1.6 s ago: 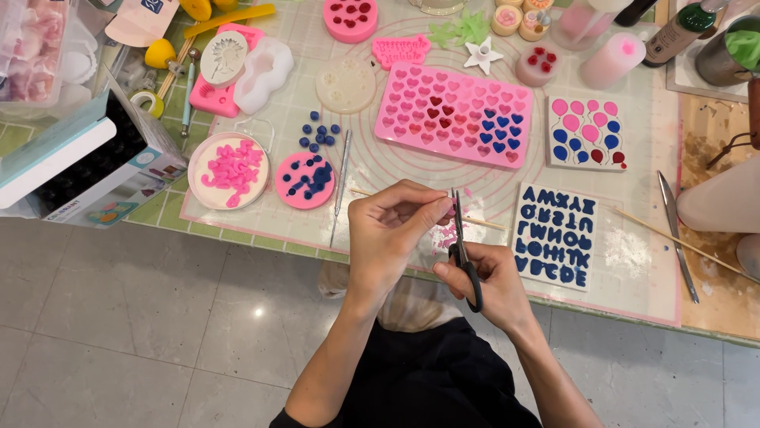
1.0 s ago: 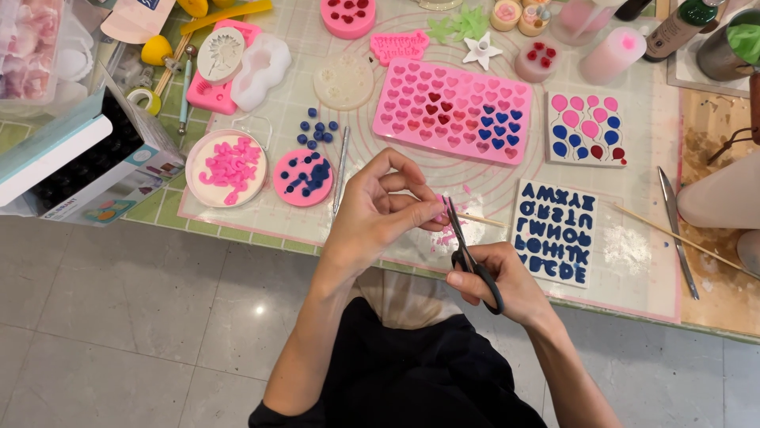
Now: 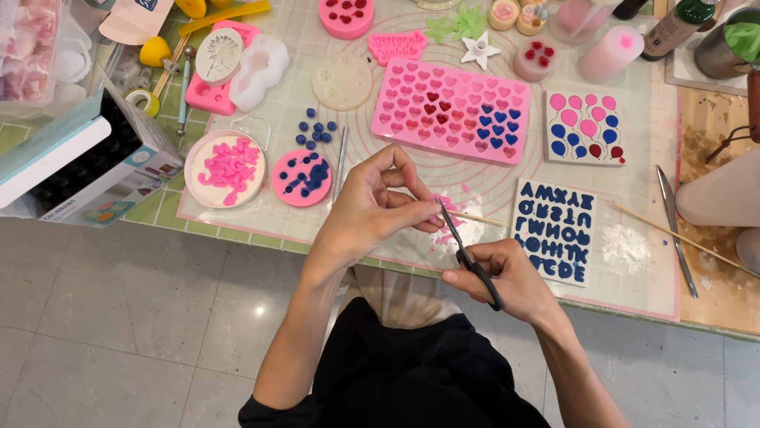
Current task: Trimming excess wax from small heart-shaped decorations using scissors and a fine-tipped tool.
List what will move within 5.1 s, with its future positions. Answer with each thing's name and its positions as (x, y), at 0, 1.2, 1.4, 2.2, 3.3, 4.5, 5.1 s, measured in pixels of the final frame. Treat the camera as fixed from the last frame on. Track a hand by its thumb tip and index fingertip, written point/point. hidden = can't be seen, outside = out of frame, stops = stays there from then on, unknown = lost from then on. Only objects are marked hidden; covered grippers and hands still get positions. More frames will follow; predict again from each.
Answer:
black-handled scissors: (464, 252) (476, 262) (476, 262) (522, 247) (572, 216) (535, 215) (531, 215)
small pink wax piece: (436, 218) (420, 231) (422, 230) (455, 230) hidden hidden hidden
left hand: (432, 202)/(413, 185) (424, 221)/(414, 203) (425, 222)/(415, 205) (454, 223)/(435, 209) (265, 158)/(259, 155) (457, 206)/(468, 193) (451, 205)/(456, 206)
right hand: (448, 275)/(475, 291) (464, 293)/(514, 287) (464, 292)/(517, 286) (466, 233)/(470, 219) (523, 221)/(519, 239) (479, 226)/(471, 225) (497, 222)/(475, 237)

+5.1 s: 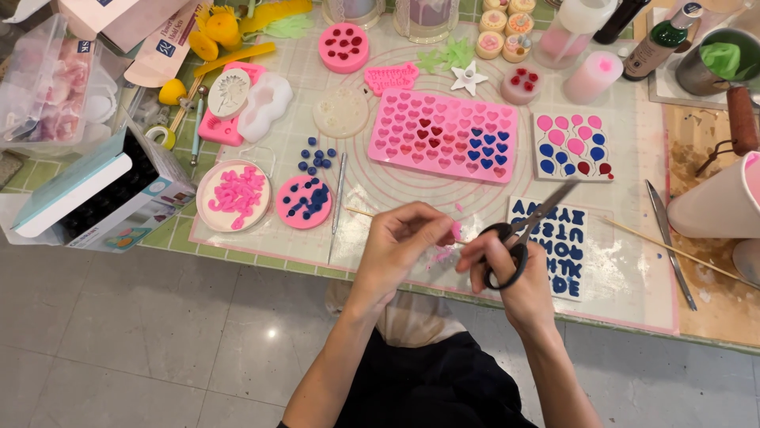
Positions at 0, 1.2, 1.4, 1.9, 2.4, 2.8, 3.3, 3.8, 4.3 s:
black-handled scissors: (520, 232) (464, 271) (465, 271) (469, 273) (485, 270) (487, 267) (518, 237) (518, 235) (538, 215)
small pink wax piece: (456, 229) (451, 219) (452, 219) (438, 214) (440, 229) (440, 230) (442, 223) (467, 214) (465, 202)
left hand: (443, 224)/(448, 225) (441, 214)/(445, 215) (441, 214)/(446, 216) (429, 204)/(433, 207) (437, 212)/(436, 220) (440, 213)/(439, 222) (442, 205)/(440, 215) (466, 199)/(468, 208) (455, 205)/(458, 201)
right hand: (489, 240)/(470, 254) (447, 295)/(464, 312) (446, 293)/(466, 314) (455, 296)/(470, 311) (466, 301)/(513, 301) (467, 296)/(517, 297) (475, 248)/(481, 237) (475, 220)/(479, 207) (482, 211)/(478, 204)

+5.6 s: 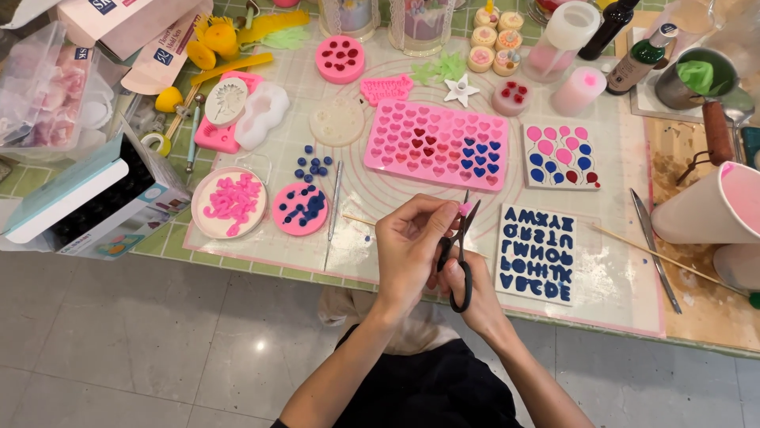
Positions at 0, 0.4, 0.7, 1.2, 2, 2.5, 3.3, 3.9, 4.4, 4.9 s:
black-handled scissors: (460, 244) (459, 244) (461, 248) (466, 260) (468, 269) (466, 266) (465, 267) (479, 247) (506, 231) (523, 243)
small pink wax piece: (464, 209) (466, 211) (463, 211) (457, 215) (451, 220) (452, 219) (449, 219) (434, 220) (435, 235) (445, 232)
left hand: (449, 209)/(454, 212) (452, 212)/(456, 214) (451, 210)/(455, 212) (447, 212)/(450, 211) (443, 214)/(444, 213) (446, 211)/(448, 211) (443, 213)/(445, 213) (426, 215)/(432, 213) (434, 237)/(442, 227) (434, 236)/(436, 224)
right hand: (453, 260)/(443, 279) (447, 258)/(444, 280) (446, 260)/(446, 288) (451, 273)/(464, 303) (448, 283)/(473, 312) (449, 278)/(468, 306) (443, 280)/(467, 307) (445, 262)/(449, 285) (445, 240)/(439, 240) (455, 238)/(451, 232)

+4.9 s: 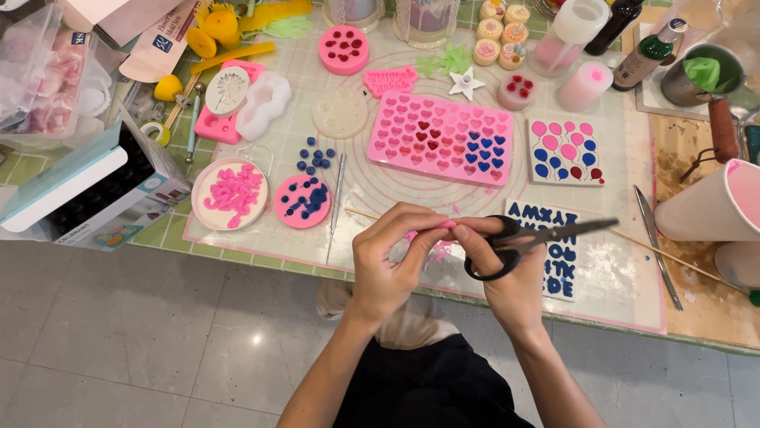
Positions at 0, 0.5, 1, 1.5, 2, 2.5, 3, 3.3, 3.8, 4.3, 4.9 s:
black-handled scissors: (528, 238) (542, 259) (541, 256) (463, 252) (462, 256) (464, 259) (518, 234) (513, 243) (509, 248) (490, 233) (533, 224)
small pink wax piece: (450, 225) (458, 227) (459, 224) (454, 222) (454, 223) (453, 222) (445, 227) (445, 230) (438, 220) (217, 198) hidden
left hand: (440, 229)/(442, 217) (453, 237)/(453, 224) (457, 234)/(458, 220) (439, 226)/(444, 221) (443, 225)/(447, 222) (443, 226)/(446, 225) (434, 226)/(440, 227) (434, 225)/(439, 233) (428, 222)/(432, 219) (219, 203)/(212, 197) (419, 225)/(417, 220)
right hand: (460, 232)/(455, 226) (468, 234)/(471, 224) (469, 228)/(472, 223) (482, 280)/(470, 297) (470, 283)/(465, 301) (464, 282)/(476, 303) (454, 242)/(454, 220) (453, 234)/(451, 221) (447, 236)/(448, 219) (467, 246)/(478, 240) (510, 237)/(495, 257)

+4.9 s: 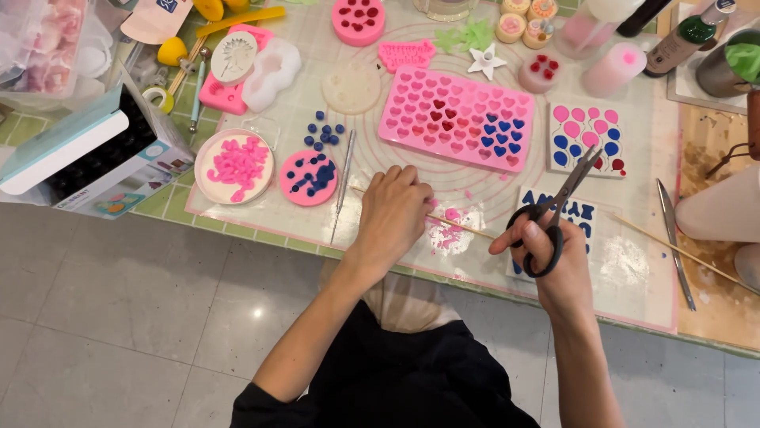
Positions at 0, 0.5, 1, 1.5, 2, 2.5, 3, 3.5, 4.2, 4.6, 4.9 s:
black-handled scissors: (551, 212) (510, 219) (469, 238) (468, 241) (470, 239) (508, 209) (516, 213) (476, 253) stops
small pink wax piece: (431, 202) (428, 186) (466, 200) (463, 205) (460, 209) (455, 213) (450, 203) (437, 205) (446, 215) stops
left hand: (429, 207)/(427, 201) (424, 190)/(424, 183) (457, 203)/(441, 180) (456, 209)/(437, 186) (453, 212)/(440, 195) (454, 220)/(457, 205) (442, 197)/(447, 195) (432, 191)/(436, 196) (439, 201)/(441, 208) (440, 203)/(444, 208) (441, 201)/(447, 203)
right hand: (525, 223)/(508, 243) (488, 232)/(474, 255) (471, 262)/(450, 264) (463, 269)/(464, 273) (459, 263)/(464, 276) (462, 231)/(457, 226) (478, 231)/(476, 246) (469, 284)/(494, 291) (471, 290)/(503, 297) (469, 288)/(511, 298) (466, 285)/(506, 298)

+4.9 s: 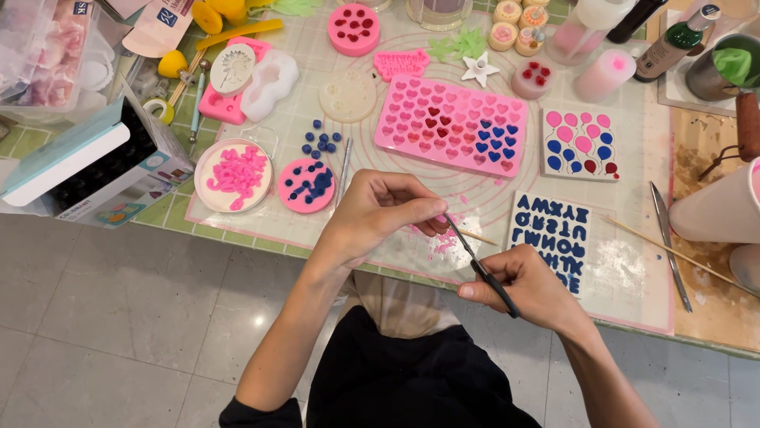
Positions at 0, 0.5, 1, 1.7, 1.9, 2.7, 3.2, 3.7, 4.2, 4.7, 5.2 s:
black-handled scissors: (476, 263) (524, 214) (527, 226) (467, 239) (461, 243) (462, 244) (463, 244) (523, 203) (533, 210) (534, 211) (537, 224)
small pink wax piece: (443, 218) (448, 224) (457, 202) (446, 200) (448, 200) (449, 203) (447, 204) (449, 224) (455, 207) stops
left hand: (436, 207)/(442, 209) (438, 216)/(443, 222) (444, 203)/(457, 210) (431, 196)/(439, 191) (435, 197)/(442, 194) (438, 199)/(445, 199) (436, 200)/(442, 201) (439, 216)/(442, 220) (450, 219)/(451, 205) (449, 211)/(453, 204) (437, 207)/(451, 218)
right hand: (463, 290)/(503, 302) (466, 233)/(467, 217) (468, 208)/(469, 199) (480, 265)/(471, 280) (474, 274)/(469, 286) (456, 263)/(471, 287) (449, 262)/(471, 291) (465, 219)/(454, 206) (467, 214)/(462, 206) (472, 214)/(461, 215) (470, 215)/(468, 207)

